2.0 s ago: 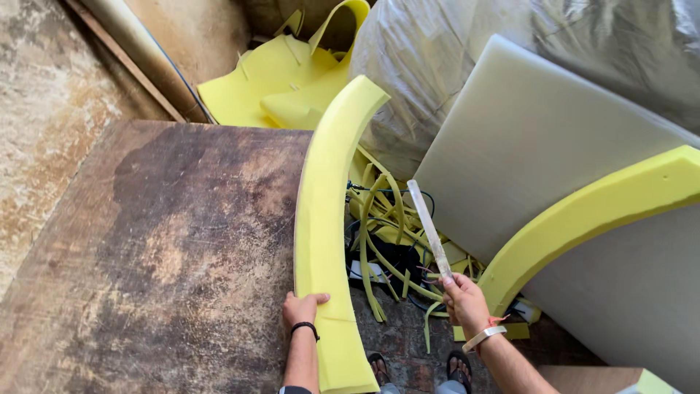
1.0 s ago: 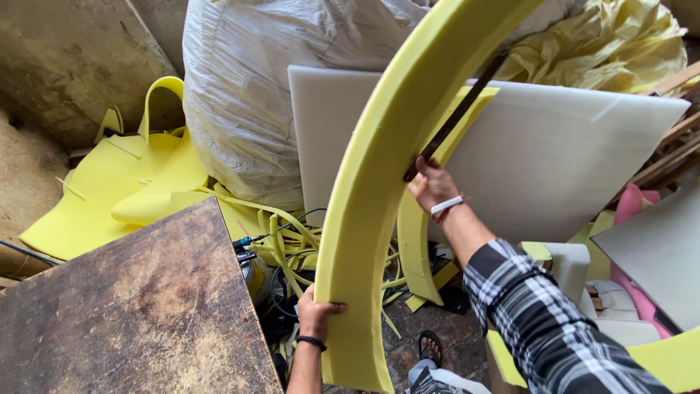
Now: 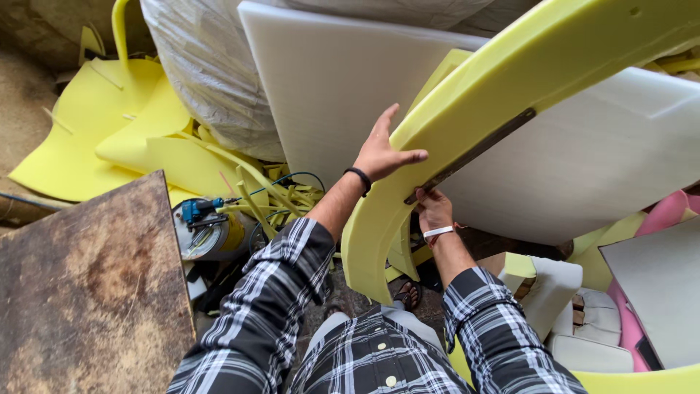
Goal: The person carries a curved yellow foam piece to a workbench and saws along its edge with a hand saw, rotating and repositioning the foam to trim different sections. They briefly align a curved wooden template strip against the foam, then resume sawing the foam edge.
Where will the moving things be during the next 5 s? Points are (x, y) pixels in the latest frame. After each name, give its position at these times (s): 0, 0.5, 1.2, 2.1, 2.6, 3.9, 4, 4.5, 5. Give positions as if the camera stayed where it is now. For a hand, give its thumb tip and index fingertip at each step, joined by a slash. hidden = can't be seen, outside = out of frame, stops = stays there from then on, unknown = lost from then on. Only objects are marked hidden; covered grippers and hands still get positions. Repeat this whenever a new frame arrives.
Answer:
curved yellow foam panel with bevelled edges: (437, 131) (447, 152) (400, 177) (405, 225) (405, 225) (405, 225) (405, 225) (405, 225) hidden
curved yellow foam panel with printed plywood backing: (640, 384) (640, 384) (640, 384) (640, 384) outside outside outside outside outside
long metal saw blade: (472, 154) (518, 194) (596, 348) outside outside (425, 351) (378, 337) (123, 386) (185, 385)
left hand: (422, 159)/(394, 106) (424, 153)/(420, 141) (430, 147)/(426, 126) (440, 344)/(440, 327) (440, 384)/(445, 343) outside outside outside outside
right hand: (416, 183)/(417, 177) (447, 217)/(454, 207) (501, 336)/(502, 333) outside outside (393, 383)/(378, 384) (354, 373)/(342, 379) outside (207, 393)/outside

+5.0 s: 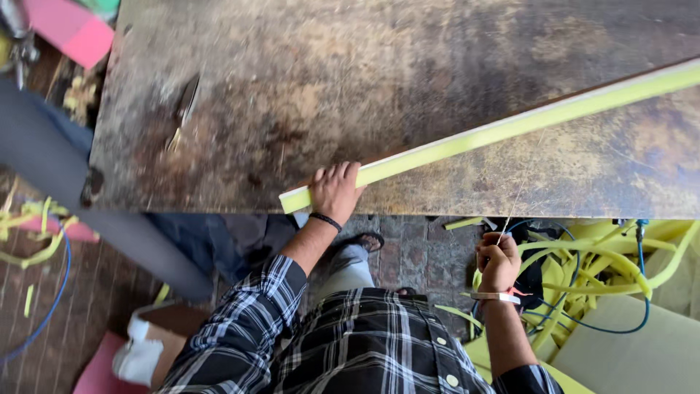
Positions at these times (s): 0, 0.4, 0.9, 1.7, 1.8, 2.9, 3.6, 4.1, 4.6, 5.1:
curved yellow foam panel with printed plywood backing: (498, 131) (474, 168) (418, 171) (413, 172) (413, 175) (420, 173) (418, 172) (422, 170) (428, 171) (431, 170)
long metal saw blade: (504, 228) (464, 168) (378, 212) (319, 220) (306, 225) (326, 219) (327, 222) (342, 216) hidden hidden
left hand: (363, 183)/(355, 168) (338, 211)/(340, 199) (274, 211)/(266, 200) (293, 221)/(283, 212) (293, 223)/(282, 215) (294, 223)/(281, 215) (293, 223)/(278, 216) (310, 240)/(300, 231) (309, 234)/(303, 228) (319, 217)/(320, 204)
right hand: (485, 243)/(486, 235) (464, 236)/(466, 228) (389, 215)/(382, 213) (347, 209)/(341, 207) (345, 211)/(337, 210) (355, 211)/(347, 208) (369, 218)/(363, 212) (374, 215)/(367, 209) (382, 209)/(374, 205) (393, 208)/(385, 202)

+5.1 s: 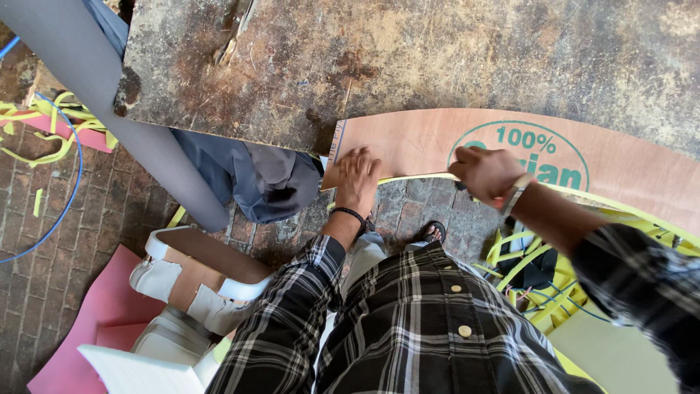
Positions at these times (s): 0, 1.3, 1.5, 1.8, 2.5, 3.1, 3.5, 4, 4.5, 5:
curved yellow foam panel with printed plywood backing: (523, 148) (469, 154) (469, 153) (476, 155) (483, 161) (512, 173) (529, 188) (534, 206) (534, 206) (539, 198)
long metal saw blade: hidden hidden hidden hidden hidden (503, 219) (538, 220) (550, 244) (634, 313) (681, 356)
thin yellow foam strip: hidden hidden hidden hidden hidden hidden hidden (384, 189) (561, 320) hidden
left hand: (372, 175)/(375, 161) (314, 171)/(317, 155) (312, 170)/(316, 154) (366, 168)/(379, 149) (365, 161)/(379, 148) (372, 170)/(375, 163) (367, 188)/(369, 187) (359, 192)/(369, 184) (521, 322)/(562, 314) (510, 213)/(547, 197)
right hand: (466, 182)/(456, 173) (450, 187)/(443, 183) (482, 193)/(474, 183) (463, 190)/(457, 184) (497, 205)/(492, 198) (555, 256)/(555, 247) (541, 286)/(548, 280) (537, 307)/(542, 302) (589, 359)/(592, 356) (623, 385)/(625, 380)

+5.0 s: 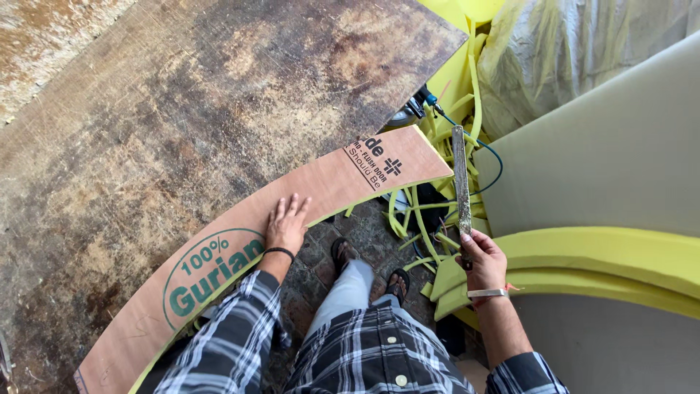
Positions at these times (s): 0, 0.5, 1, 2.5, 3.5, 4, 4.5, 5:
curved yellow foam panel with printed plywood backing: (249, 230) (191, 206) (200, 172) (183, 201) (114, 114) (220, 141) (244, 129) (269, 129)
long metal saw blade: (462, 184) (412, 130) (336, 96) (354, 103) (396, 67) (473, 122) (437, 143) (389, 110)
left hand: (302, 227)/(304, 196) (270, 182)/(273, 175) (338, 147)/(317, 125) (274, 168)/(240, 144) (206, 109)/(201, 80) (260, 176)/(280, 148) (374, 145)/(368, 114) (379, 141)/(360, 112)
right hand: (465, 238)/(466, 232) (421, 176)/(423, 171) (372, 126)/(366, 113) (385, 141)/(384, 128) (391, 125)/(394, 123) (453, 177)/(457, 173) (449, 188)/(442, 190) (405, 148)/(399, 155)

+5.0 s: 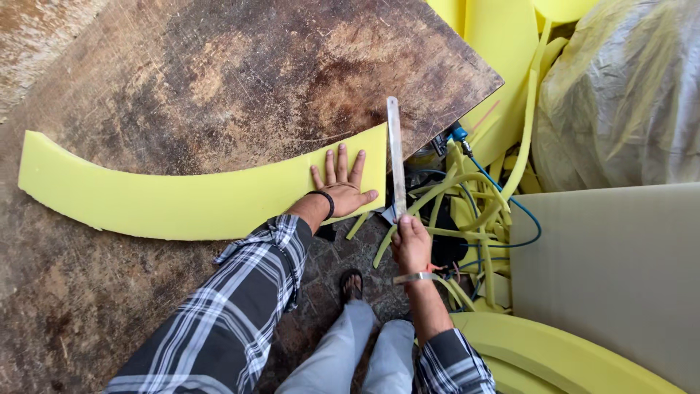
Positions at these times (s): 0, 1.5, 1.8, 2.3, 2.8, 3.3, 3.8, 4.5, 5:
curved yellow foam panel with printed plywood backing: (202, 206) (204, 208) (198, 210) (205, 211) (282, 224) (332, 212) (322, 213) (313, 208) (322, 216)
long metal saw blade: (396, 159) (381, 207) (385, 210) (389, 223) (475, 172) (503, 102) (478, 108) (416, 168) (411, 169)
short yellow foam strip: hidden (379, 160) (414, 177) hidden hidden hidden hidden hidden hidden
left hand: (377, 195)/(361, 152) (376, 194)/(359, 152) (385, 189)/(370, 150) (284, 220)/(276, 165) (374, 197)/(380, 161) (392, 164)/(402, 132) (384, 169)/(395, 136) (385, 162)/(397, 133) (396, 145)/(404, 115)
right hand: (407, 212)/(398, 219) (385, 255)/(380, 267) (391, 280)/(384, 290) (358, 274)/(350, 279) (440, 228)/(432, 227) (469, 166)/(457, 165) (432, 186)/(422, 189) (385, 230)/(375, 234) (363, 245)/(354, 248)

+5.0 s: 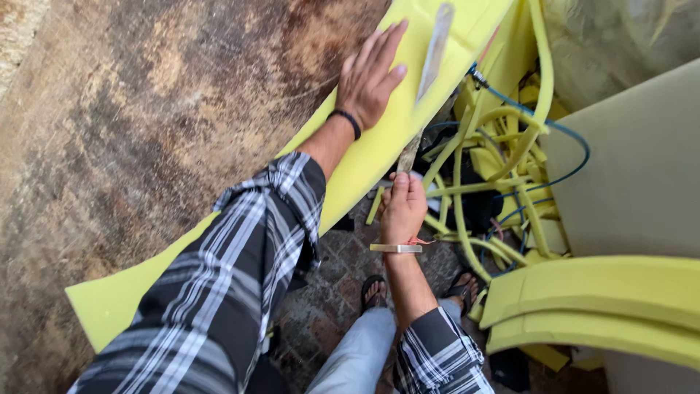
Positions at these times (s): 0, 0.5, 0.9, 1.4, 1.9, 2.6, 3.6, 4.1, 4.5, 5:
curved yellow foam panel with printed plywood backing: (334, 181) (318, 175) (332, 140) (379, 96) (380, 92) (389, 81) (410, 76) (415, 61) (424, 32) (418, 38)
long metal saw blade: (425, 93) (389, 141) (417, 106) (427, 86) (384, 183) (409, 127) (360, 193) (327, 245) (433, 171) (413, 149)
long yellow foam strip: hidden hidden hidden hidden hidden hidden hidden (416, 127) (613, 145) (579, 147)
left hand: (400, 69)/(401, 29) (321, 216)/(308, 167) (365, 136)/(352, 103) (404, 40)/(391, 13) (393, 16)/outside (353, 190)/(349, 153) (370, 91)/(388, 75) (356, 83)/(370, 58) (381, 121)/(385, 88) (375, 130)/(378, 93)
right hand: (390, 200)/(380, 208) (364, 236)/(357, 242) (388, 204)/(377, 211) (411, 177)/(400, 186) (374, 237)/(368, 243) (383, 223)/(373, 229) (338, 260)/(329, 270) (315, 295)/(305, 301) (410, 244)/(400, 245) (393, 215)/(383, 217)

